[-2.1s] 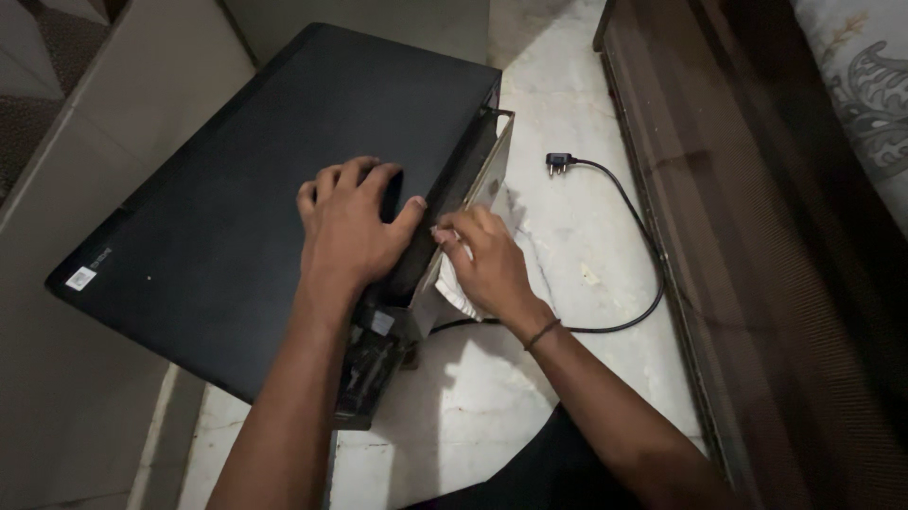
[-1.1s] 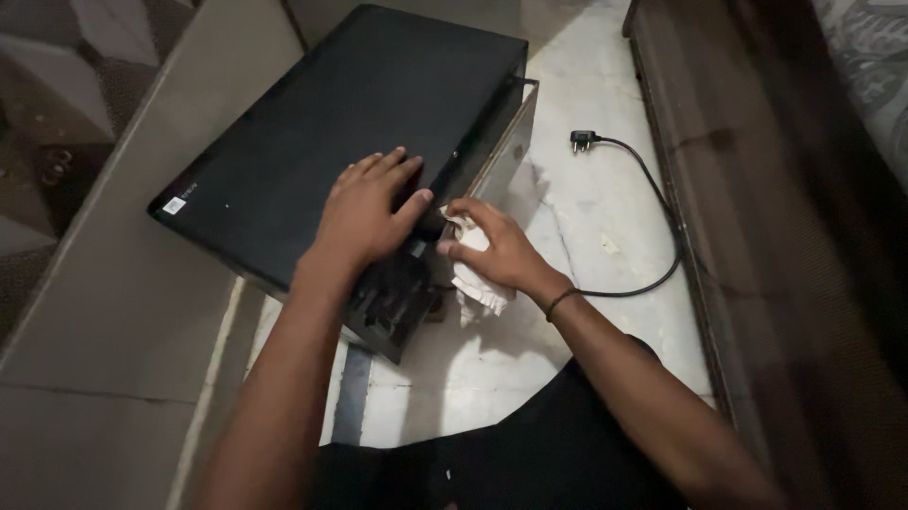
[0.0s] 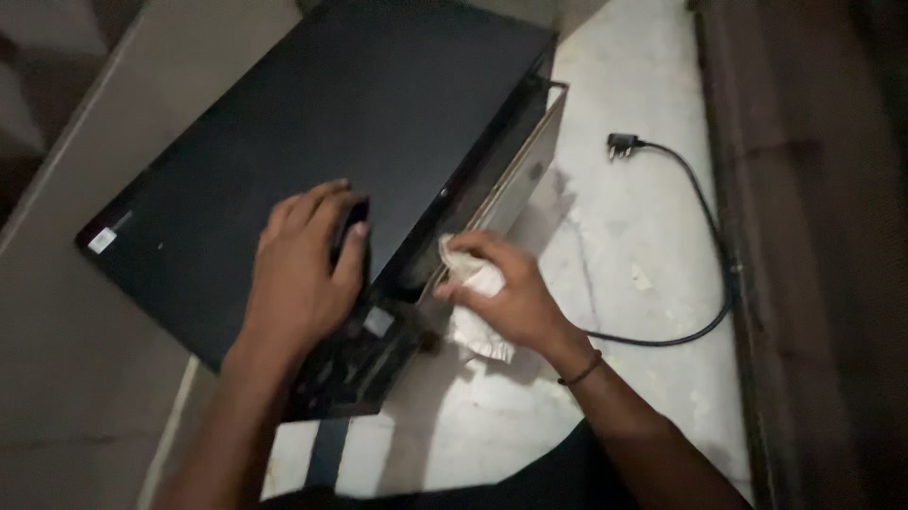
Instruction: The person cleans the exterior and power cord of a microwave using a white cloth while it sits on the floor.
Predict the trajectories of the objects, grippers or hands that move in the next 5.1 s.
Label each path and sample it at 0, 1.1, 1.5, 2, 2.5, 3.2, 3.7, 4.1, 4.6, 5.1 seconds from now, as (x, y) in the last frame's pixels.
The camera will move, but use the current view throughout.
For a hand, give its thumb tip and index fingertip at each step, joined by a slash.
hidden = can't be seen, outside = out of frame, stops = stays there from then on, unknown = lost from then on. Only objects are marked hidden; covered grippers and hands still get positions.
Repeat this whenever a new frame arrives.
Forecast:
white cloth: (475, 300) (559, 166) (559, 166) (559, 165) (557, 158) (567, 155) (546, 172) (512, 229) (490, 292) (527, 219)
left hand: (358, 228)/(359, 194) (494, 150)/(472, 94) (493, 148)/(474, 90) (494, 150)/(477, 91) (494, 159)/(477, 91) (489, 157)/(480, 96) (497, 150)/(484, 102) (502, 151)/(487, 103) stops
right hand: (438, 304)/(448, 258) (568, 96)/(574, 86) (568, 93)/(576, 84) (572, 89)/(579, 83) (570, 85)/(576, 76) (572, 79)/(575, 79) (558, 148)/(568, 115) (487, 214)/(527, 182) (503, 256)/(515, 240) (538, 198)/(549, 174)

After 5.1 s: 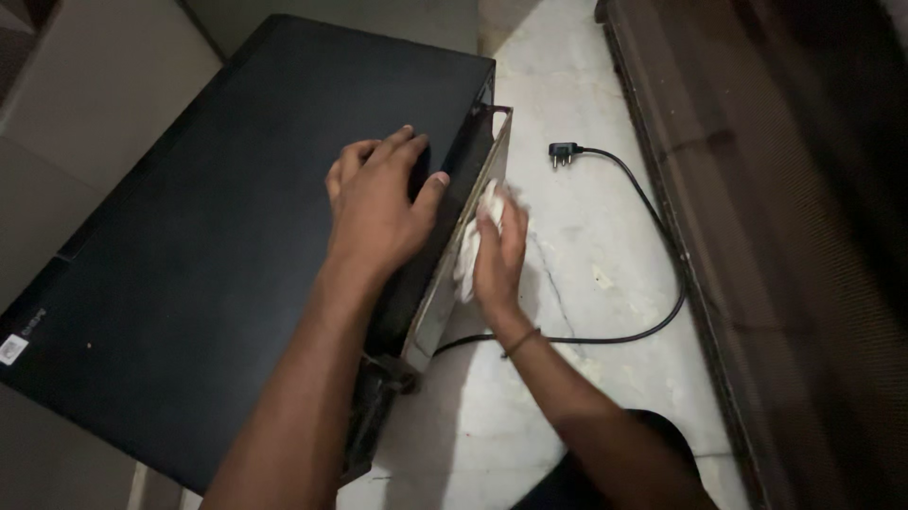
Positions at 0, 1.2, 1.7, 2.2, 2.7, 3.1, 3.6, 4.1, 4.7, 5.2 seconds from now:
white cloth: (478, 238) (483, 244) (439, 309) (450, 252) (468, 275) (467, 254) (461, 301) (435, 362) (466, 229) (463, 238)
left hand: (440, 182)/(418, 140) (401, 163)/(414, 127) (392, 160)/(409, 125) (391, 157)/(406, 127) (392, 157)/(410, 127) (394, 157)/(412, 128) (402, 159)/(403, 138) (351, 275)/(340, 234) (307, 298)/(295, 256) (302, 294)/(293, 252)
right hand: (485, 216)/(492, 192) (489, 215)/(494, 190) (426, 296)/(425, 281) (429, 246)/(441, 235) (451, 231)/(455, 220) (452, 227)/(455, 215) (444, 253)/(446, 238) (429, 340)/(420, 310) (465, 168)/(464, 155) (496, 212)/(483, 165)

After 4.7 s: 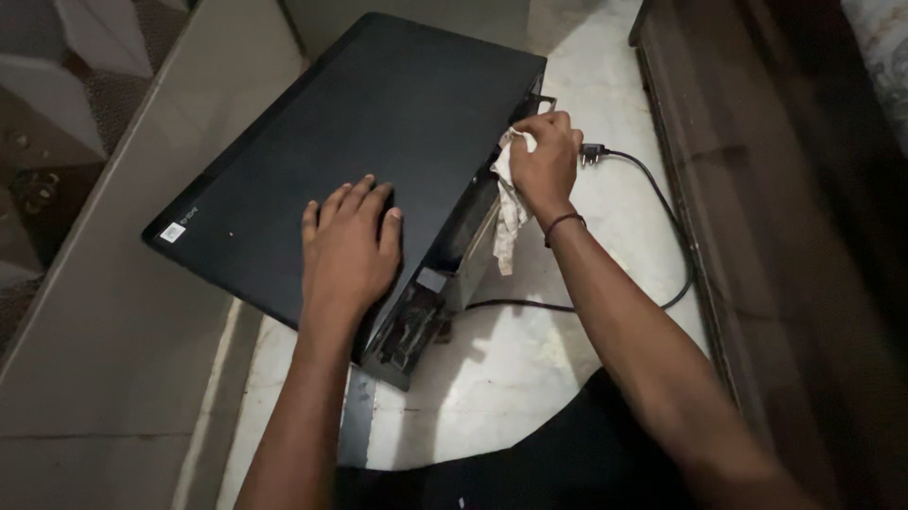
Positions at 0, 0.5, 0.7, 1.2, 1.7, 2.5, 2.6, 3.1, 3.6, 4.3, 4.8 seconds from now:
white cloth: (509, 191) (509, 194) (517, 169) (499, 196) (470, 230) (486, 206) (471, 232) (504, 173) (497, 191) (482, 214) (514, 160)
left hand: (391, 215)/(383, 187) (388, 213)/(381, 184) (392, 212)/(383, 184) (391, 213)/(382, 186) (389, 215)/(380, 185) (405, 213)/(383, 187) (425, 226)/(385, 187) stops
right hand: (515, 141)/(516, 131) (538, 173)/(532, 137) (567, 133)/(550, 110) (544, 167)/(530, 168) (460, 249)/(473, 217) (473, 222)/(478, 203) (462, 244)/(467, 224) (489, 187)/(496, 170) (483, 200)/(490, 182) (466, 221)/(471, 205) (501, 166)/(507, 150)

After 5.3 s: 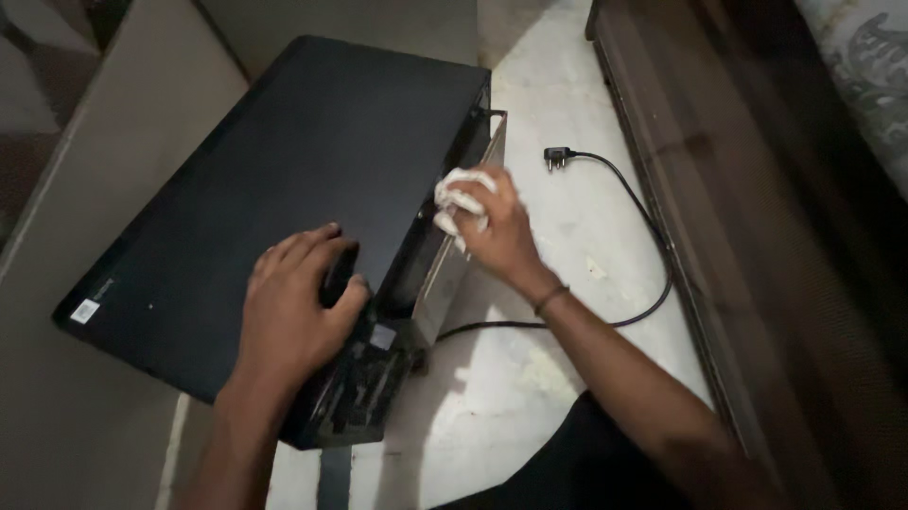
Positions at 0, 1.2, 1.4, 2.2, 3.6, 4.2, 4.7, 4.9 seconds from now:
white cloth: (461, 201) (470, 178) (494, 130) (492, 141) (487, 223) (444, 310) (359, 396) (317, 375)
left hand: (357, 283)/(343, 241) (420, 225)/(406, 171) (424, 224)/(411, 170) (422, 224)/(413, 171) (422, 228)/(411, 175) (414, 212)/(399, 165) (220, 381)/(148, 351) (233, 401)/(234, 349)
right hand: (453, 216)/(451, 190) (464, 191)/(468, 167) (487, 131)/(491, 108) (485, 146)/(495, 122) (475, 220)/(491, 204) (435, 314)/(448, 284) (354, 408)/(353, 363) (313, 395)/(307, 363)

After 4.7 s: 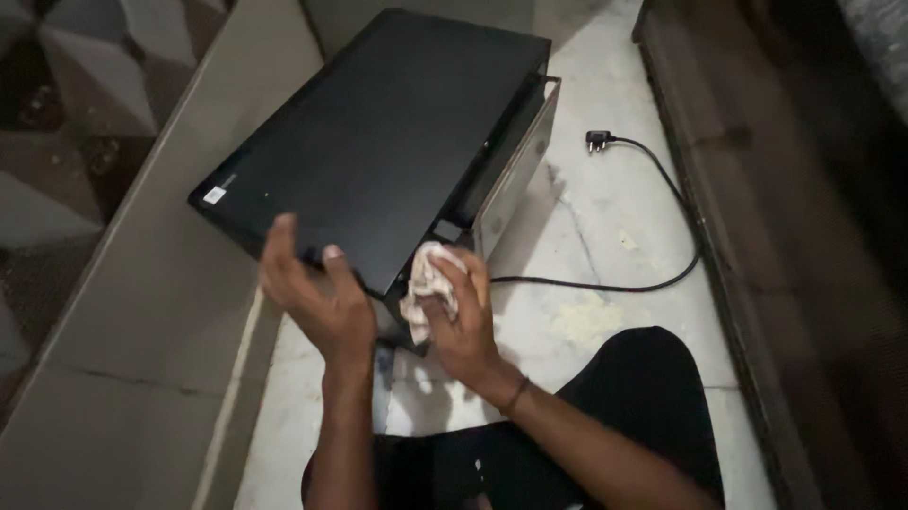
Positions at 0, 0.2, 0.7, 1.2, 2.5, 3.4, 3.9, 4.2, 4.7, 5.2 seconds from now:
white cloth: (430, 286) (403, 255) (415, 303) (410, 300) (452, 298) (428, 290) (438, 299) (434, 297) (416, 280) (442, 310)
left hand: (331, 249)/(284, 216) (340, 267)/(337, 235) (335, 273)/(334, 237) (342, 277)/(338, 243) (340, 290)/(333, 247) (338, 294)/(328, 250) (334, 287)/(325, 245) (328, 285)/(320, 244) (340, 284)/(327, 243) (333, 293)/(321, 246)
right hand: (425, 297)/(428, 258) (396, 277)/(400, 239) (412, 318)/(405, 292) (395, 305)/(404, 291) (440, 300)/(449, 276) (413, 310)/(419, 282) (422, 306)/(428, 283) (423, 303)/(429, 279) (403, 297)/(409, 267) (428, 307)/(438, 286)

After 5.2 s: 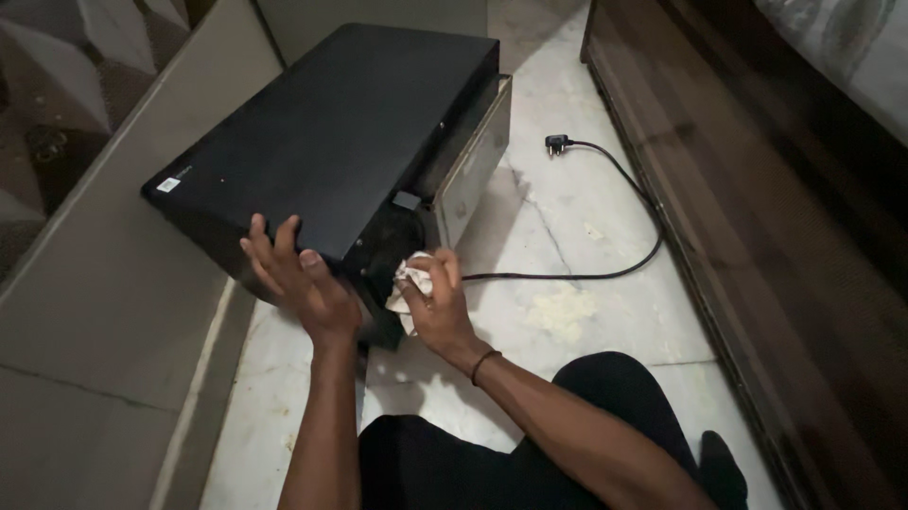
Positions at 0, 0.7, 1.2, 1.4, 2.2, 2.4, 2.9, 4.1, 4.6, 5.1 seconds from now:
white cloth: (411, 288) (405, 282) (408, 293) (408, 295) (410, 286) (395, 259) (401, 269) (407, 266) stops
right hand: (398, 284)/(407, 265) (400, 283)/(409, 259) (400, 299)/(407, 270) (403, 293)/(412, 271) (398, 281)/(406, 263) (386, 269)/(391, 247) (390, 272)/(396, 252) (398, 263)/(411, 207) (395, 268)/(417, 210) (395, 269)/(415, 234)

